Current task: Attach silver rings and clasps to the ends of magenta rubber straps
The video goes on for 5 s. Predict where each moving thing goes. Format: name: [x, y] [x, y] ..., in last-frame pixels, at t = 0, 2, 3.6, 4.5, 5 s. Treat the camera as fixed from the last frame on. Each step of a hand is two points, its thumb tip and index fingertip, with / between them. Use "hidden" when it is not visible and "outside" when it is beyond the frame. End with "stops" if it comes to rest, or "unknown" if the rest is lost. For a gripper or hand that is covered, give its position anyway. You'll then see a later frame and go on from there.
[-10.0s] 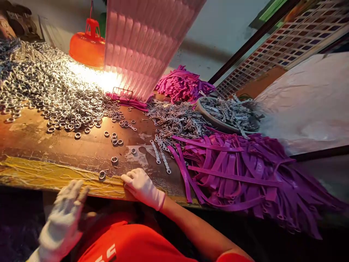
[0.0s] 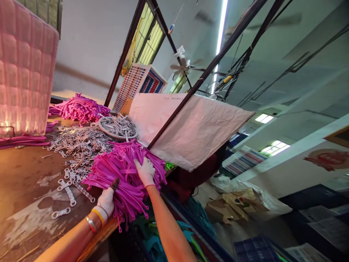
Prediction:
bundle of magenta rubber straps: [120, 178] [113, 181] hidden outside outside
magenta rubber strap: hidden hidden hidden [91, 194] outside
right hand: [137, 161]/[144, 158] [115, 175]/[129, 164] [85, 184]/[87, 178] [102, 195]/[99, 194] outside

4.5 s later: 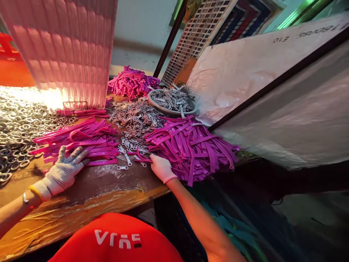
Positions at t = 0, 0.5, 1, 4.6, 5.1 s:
magenta rubber strap: [143, 159] [88, 150] hidden hidden hidden
left hand: [70, 170]/[88, 162] [97, 170]/[98, 158] unknown
right hand: [153, 162]/[150, 160] [83, 152]/[85, 158] [117, 161]/[117, 151] [114, 163]/[113, 156] [132, 135]/[131, 135]

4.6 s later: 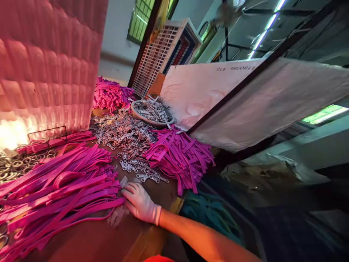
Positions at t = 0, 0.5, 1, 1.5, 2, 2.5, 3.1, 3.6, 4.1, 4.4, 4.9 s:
magenta rubber strap: hidden hidden hidden hidden hidden [96, 242] [90, 232] outside [89, 251] outside outside
silver metal clasp: hidden hidden [138, 178] [126, 254] [132, 261] outside [133, 261] [123, 253] [147, 236] [141, 252] [136, 247]
right hand: [125, 204]/[121, 195] [133, 159]/[130, 158] [138, 178]/[133, 177] [129, 254]/[118, 244] outside/[123, 253] outside [118, 236]/[118, 235] [124, 248]/[131, 253] [146, 234]/[142, 233] [143, 249]/[135, 249] [138, 243]/[132, 239]

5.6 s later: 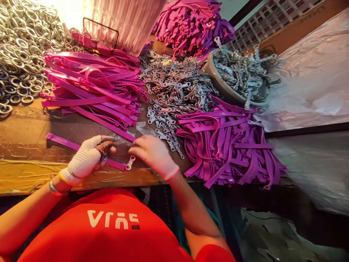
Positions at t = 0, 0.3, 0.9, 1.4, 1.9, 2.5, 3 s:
handful of silver rings: [102, 158] [101, 160] [110, 162] [107, 163] [105, 165] [109, 168] hidden
silver metal clasp: hidden [148, 114] [128, 143] [125, 146] [114, 155] [123, 158] [139, 138]
left hand: [113, 144]/[116, 142] [108, 147]/[115, 144] [120, 144]/[124, 147] [121, 149]/[117, 158] [120, 153]/[115, 164] [123, 153]/[119, 161] [126, 142]/[130, 139]
right hand: [132, 145]/[137, 146] [151, 122]/[148, 118] [129, 148]/[123, 139] [121, 152]/[118, 146] [120, 158]/[116, 154] [123, 159]/[121, 165] [143, 142]/[138, 138]

